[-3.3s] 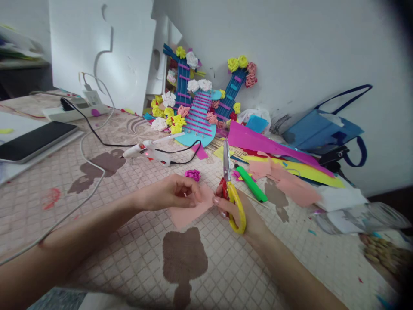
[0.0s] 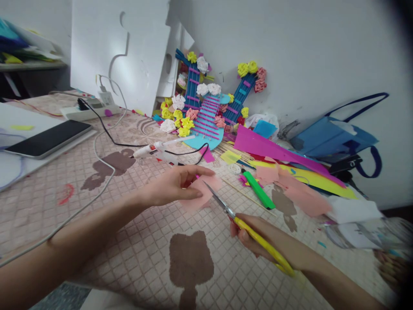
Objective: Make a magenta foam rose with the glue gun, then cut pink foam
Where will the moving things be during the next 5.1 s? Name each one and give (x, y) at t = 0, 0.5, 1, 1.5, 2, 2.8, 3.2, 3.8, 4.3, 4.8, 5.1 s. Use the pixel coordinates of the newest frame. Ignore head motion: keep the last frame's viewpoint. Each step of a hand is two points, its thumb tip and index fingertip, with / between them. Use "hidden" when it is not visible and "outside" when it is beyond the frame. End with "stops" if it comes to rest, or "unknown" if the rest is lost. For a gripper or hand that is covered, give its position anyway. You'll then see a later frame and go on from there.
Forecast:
scissors with yellow and red handles: (240, 222) (237, 220) (236, 219) (236, 218) (247, 206) (236, 194) (251, 202) (249, 231) (243, 225) stops
small pink foam piece: (201, 193) (201, 196) (201, 196) (201, 196) (189, 211) (208, 210) (205, 193) (205, 188) (204, 191) stops
left hand: (205, 196)/(215, 176) (206, 199)/(216, 180) (206, 198)/(216, 180) (205, 197)/(216, 179) (195, 209)/(213, 185) (208, 213)/(213, 204) (205, 197)/(214, 182) (206, 192)/(214, 175) stops
right hand: (231, 234)/(235, 241) (230, 232)/(233, 238) (231, 234)/(234, 238) (230, 231)/(238, 237) (247, 211)/(238, 222) (217, 206)/(224, 203) (246, 210)/(238, 211) (241, 244)/(242, 248) (232, 236)/(238, 241) (233, 239)/(242, 243) (234, 238)/(242, 244)

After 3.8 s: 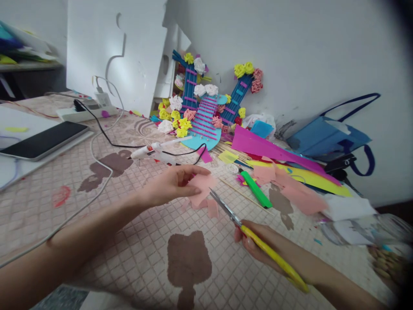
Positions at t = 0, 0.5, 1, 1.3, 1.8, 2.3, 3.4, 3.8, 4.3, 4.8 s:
scissors with yellow and red handles: (246, 230) (240, 224) (239, 223) (238, 224) (235, 222) (233, 222) (221, 196) (230, 193) (227, 192) (232, 190)
small pink foam piece: (202, 188) (202, 191) (201, 191) (202, 191) (202, 195) (202, 197) (200, 206) (207, 207) (206, 208) (207, 205)
left hand: (203, 193)/(211, 176) (203, 195)/(212, 179) (203, 194)/(211, 178) (202, 195)/(211, 178) (203, 199)/(213, 182) (204, 200)/(213, 183) (203, 208)/(210, 179) (204, 205)/(209, 200) (206, 207)/(214, 188) (208, 205)/(210, 184)
right hand: (238, 243)/(239, 247) (229, 235)/(235, 240) (230, 238)/(239, 242) (232, 238)/(239, 243) (224, 235)/(234, 240) (225, 237)/(233, 240) (207, 210)/(213, 207) (216, 209)/(220, 205) (211, 207)/(216, 202) (213, 201)/(218, 200)

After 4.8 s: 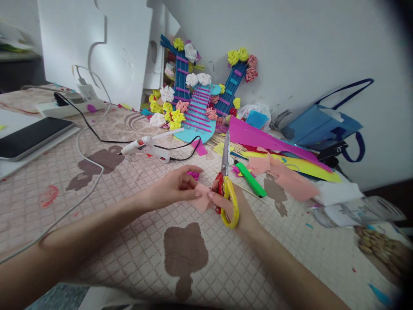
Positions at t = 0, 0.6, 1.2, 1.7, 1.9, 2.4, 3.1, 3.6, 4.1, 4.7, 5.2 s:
scissors with yellow and red handles: (226, 181) (247, 202) (240, 206) (241, 217) (240, 217) (238, 217) (233, 176) (232, 176) (230, 178) stops
small pink foam piece: (201, 197) (200, 182) (197, 178) (199, 182) (198, 185) (198, 186) (201, 181) (206, 188) (208, 188) (204, 195) (205, 191)
left hand: (202, 197)/(204, 176) (199, 186)/(192, 182) (196, 182)/(201, 171) (198, 187)/(203, 173) (199, 190)/(204, 176) (198, 190)/(204, 176) (200, 188)/(203, 172) (195, 192)/(207, 184) (203, 192)/(202, 192) (203, 201)/(207, 189) (203, 195)/(201, 193)
right hand: (207, 193)/(212, 192) (242, 210)/(235, 214) (233, 216)/(237, 222) (233, 231)/(234, 234) (230, 231)/(231, 233) (227, 231)/(231, 232) (214, 184)/(218, 186) (212, 187)/(216, 184) (211, 190)/(216, 185) stops

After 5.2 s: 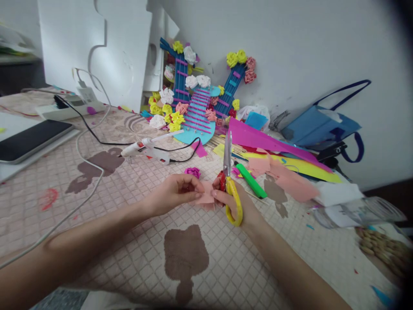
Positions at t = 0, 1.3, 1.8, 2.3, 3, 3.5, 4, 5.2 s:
scissors with yellow and red handles: (228, 181) hidden (253, 220) (254, 219) (246, 217) (245, 217) (245, 217) (239, 217)
small pink foam piece: (205, 193) (200, 181) (197, 185) (197, 186) (199, 193) (199, 194) (199, 195) (200, 200)
left hand: (203, 197)/(202, 195) (198, 183)/(197, 179) (199, 192)/(206, 180) (199, 192)/(206, 179) (200, 199)/(207, 189) (200, 199)/(207, 189) (200, 200)/(207, 190) (202, 206)/(210, 196)

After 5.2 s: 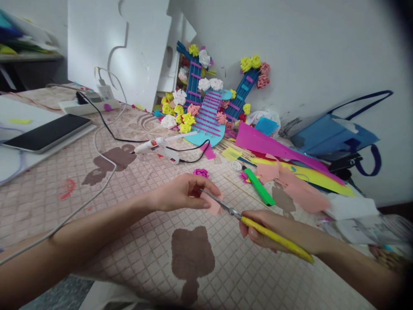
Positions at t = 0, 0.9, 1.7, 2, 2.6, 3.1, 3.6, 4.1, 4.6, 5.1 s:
scissors with yellow and red handles: (248, 222) (256, 205) (223, 193) (234, 190) (241, 184) (240, 184) (240, 187) (249, 191) stops
small pink foam piece: (210, 201) (205, 196) (209, 194) (203, 198) (208, 201) (205, 194) (207, 196) (223, 196) (222, 200) (224, 195)
left hand: (213, 207)/(221, 198) (204, 201)/(211, 190) (208, 205)/(214, 179) (200, 186)/(202, 184) (208, 203)/(205, 208) (206, 182)/(205, 185) (206, 187)/(215, 181) (211, 198)/(217, 183) (209, 198)/(217, 200) (216, 195)/(221, 182)
right hand: (240, 231)/(248, 240) (250, 213)/(255, 221) (209, 205)/(215, 197) (221, 200)/(228, 195) (230, 192)/(235, 190) (237, 196)/(238, 186) (236, 190)/(234, 193) (226, 202)/(229, 206) (225, 204)/(225, 206) (225, 199)/(226, 200)

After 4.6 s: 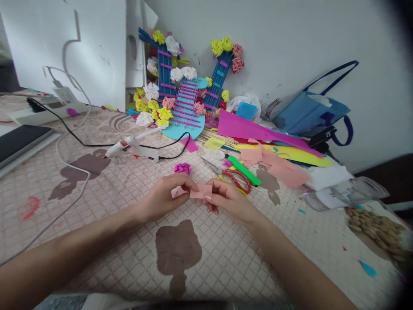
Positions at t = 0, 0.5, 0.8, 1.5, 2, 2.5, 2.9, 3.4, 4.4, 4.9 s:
left hand: (189, 192)/(196, 192) (194, 187)/(199, 173) (197, 197)/(200, 182) (198, 202)/(199, 182) (197, 200)/(199, 200) (200, 194)/(197, 195) (200, 193)/(197, 188) (200, 194)/(195, 186) (200, 199)/(197, 196) (198, 192)/(196, 199)
right hand: (204, 195)/(206, 197) (204, 190)/(206, 191) (202, 188)/(202, 194) (196, 198)/(198, 197) (201, 188)/(204, 193) (199, 191)/(201, 196) (199, 190)/(200, 197) (198, 192)/(200, 197) (201, 194)/(202, 198) (202, 195)/(202, 199)

